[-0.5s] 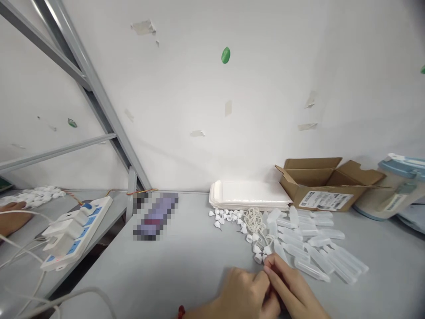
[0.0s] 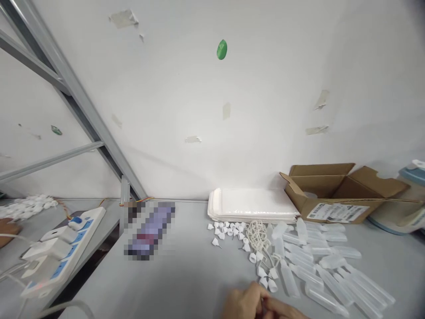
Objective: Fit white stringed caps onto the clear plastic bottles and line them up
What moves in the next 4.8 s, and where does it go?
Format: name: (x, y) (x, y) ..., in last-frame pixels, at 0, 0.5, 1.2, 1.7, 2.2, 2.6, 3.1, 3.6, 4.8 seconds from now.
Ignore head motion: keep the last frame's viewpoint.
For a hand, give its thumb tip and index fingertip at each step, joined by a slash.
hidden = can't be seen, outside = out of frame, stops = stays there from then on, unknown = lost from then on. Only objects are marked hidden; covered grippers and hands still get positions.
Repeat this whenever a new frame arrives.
left hand: (265, 315)/(268, 308) (267, 301)/(268, 305) (267, 291)/(259, 303) (269, 300)/outside (272, 299)/outside (274, 300)/outside (277, 300)/(282, 284) (257, 276)/(268, 270) (247, 257)/(245, 240)

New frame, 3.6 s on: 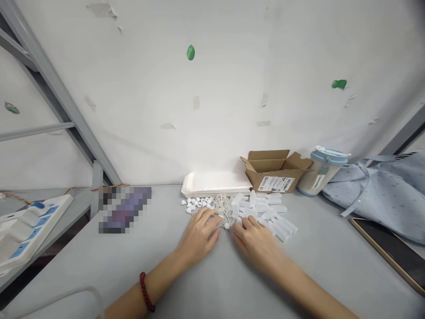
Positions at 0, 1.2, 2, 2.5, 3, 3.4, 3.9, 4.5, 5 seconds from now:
clear plastic bottle: hidden hidden hidden hidden hidden (229, 221) (225, 226) (226, 231) (226, 231)
white stringed cap: hidden hidden hidden hidden hidden (216, 213) (216, 220) (219, 227) (222, 226)
left hand: (216, 229)/(225, 223) (211, 220)/(211, 208) (222, 231)/(224, 215) (223, 233)/(227, 215) (211, 215)/(213, 196) (213, 219)/(218, 209) (215, 219)/(220, 224) (219, 226)/(223, 228) (220, 231)/(227, 227)
right hand: (238, 233)/(237, 234) (239, 231)/(239, 234) (236, 232)/(231, 226) (234, 233)/(228, 228) (236, 230)/(230, 225) (234, 232)/(226, 228) (232, 238)/(223, 236) (233, 245)/(221, 243) (233, 244)/(221, 241)

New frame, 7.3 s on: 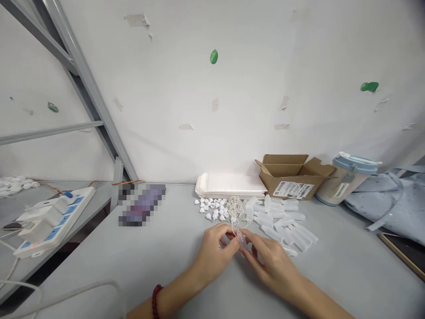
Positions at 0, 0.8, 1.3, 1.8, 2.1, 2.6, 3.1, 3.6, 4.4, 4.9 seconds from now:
clear plastic bottle: (242, 240) (243, 238) (240, 244) (236, 250) (211, 245) (204, 247) (206, 252) stops
white stringed cap: (236, 230) (238, 230) (238, 231) (239, 232) (214, 227) stops
left hand: (238, 237)/(244, 239) (232, 237)/(239, 239) (243, 250)/(249, 233) (231, 260)/(239, 240) (204, 257)/(212, 238) (199, 260)/(210, 246) (198, 264)/(203, 251) (199, 264)/(206, 252) (200, 264)/(213, 242) (199, 264)/(213, 244)
right hand: (246, 248)/(238, 231) (247, 244)/(241, 231) (247, 242)/(240, 231) (244, 247)/(236, 238) (245, 254)/(236, 245) (246, 249)/(237, 242) (248, 247)/(239, 242) (249, 246)/(241, 241) (249, 244)/(242, 244) (249, 242)/(244, 244)

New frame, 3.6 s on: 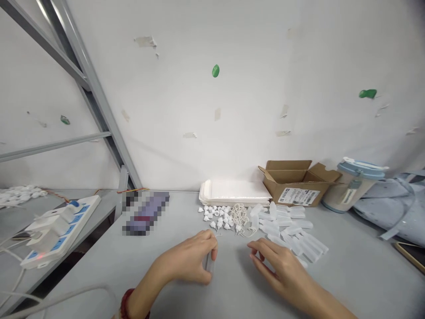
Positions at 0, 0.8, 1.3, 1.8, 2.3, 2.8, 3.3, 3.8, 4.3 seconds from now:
left hand: (204, 276)/(212, 263) (206, 276)/(218, 252) (205, 276)/(219, 255) (219, 278)/(219, 255) (232, 245)/(232, 243) (240, 230)/(240, 230) (232, 209)/(234, 205) (217, 211)/(217, 208) (230, 222)/(232, 220)
right hand: (256, 257)/(247, 251) (256, 255)/(249, 254) (257, 253)/(251, 254) (257, 249)/(251, 251) (266, 240)/(257, 236) (270, 237)/(260, 233) (269, 238)/(258, 233) (272, 228)/(262, 225) (272, 227)/(259, 220)

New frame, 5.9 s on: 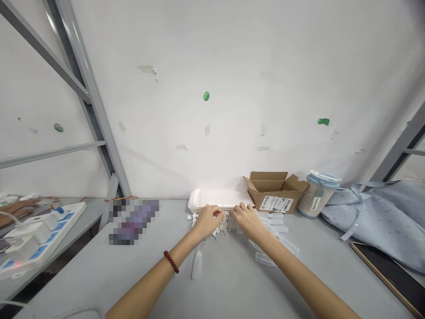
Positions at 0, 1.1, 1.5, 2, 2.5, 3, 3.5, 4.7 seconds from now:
clear plastic bottle: (232, 215) (230, 238) (227, 247) (225, 249) (228, 247) (226, 247) (231, 245) (211, 267)
white stringed cap: (223, 217) (222, 239) (221, 250) (219, 251) (221, 249) (219, 243) (223, 233) hidden
left hand: (222, 213)/(225, 220) (221, 233)/(220, 239) (224, 245)/(222, 240) (224, 245)/(223, 247) (228, 244)/(228, 248) (227, 241)/(220, 247) (221, 237)/(222, 237) (201, 280)/(208, 258)
right hand: (240, 215)/(233, 215) (236, 247)/(225, 238) (231, 254)/(221, 251) (230, 256)/(222, 240) (229, 252)/(227, 235) (228, 255)/(226, 238) (231, 239)/(226, 238) (210, 286)/(208, 255)

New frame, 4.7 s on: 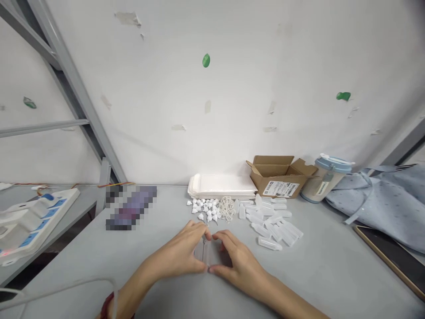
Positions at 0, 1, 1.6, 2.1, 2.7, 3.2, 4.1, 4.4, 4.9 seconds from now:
left hand: (203, 266)/(210, 244) (197, 263)/(207, 240) (203, 258)/(210, 237) (205, 259)/(211, 237) (206, 261)/(212, 237) (208, 263)/(212, 236) (208, 262)/(213, 237) stops
right hand: (212, 270)/(210, 241) (209, 268)/(208, 242) (210, 260)/(210, 238) (211, 259)/(211, 239) (211, 259)/(212, 239) (214, 258)/(212, 239) stops

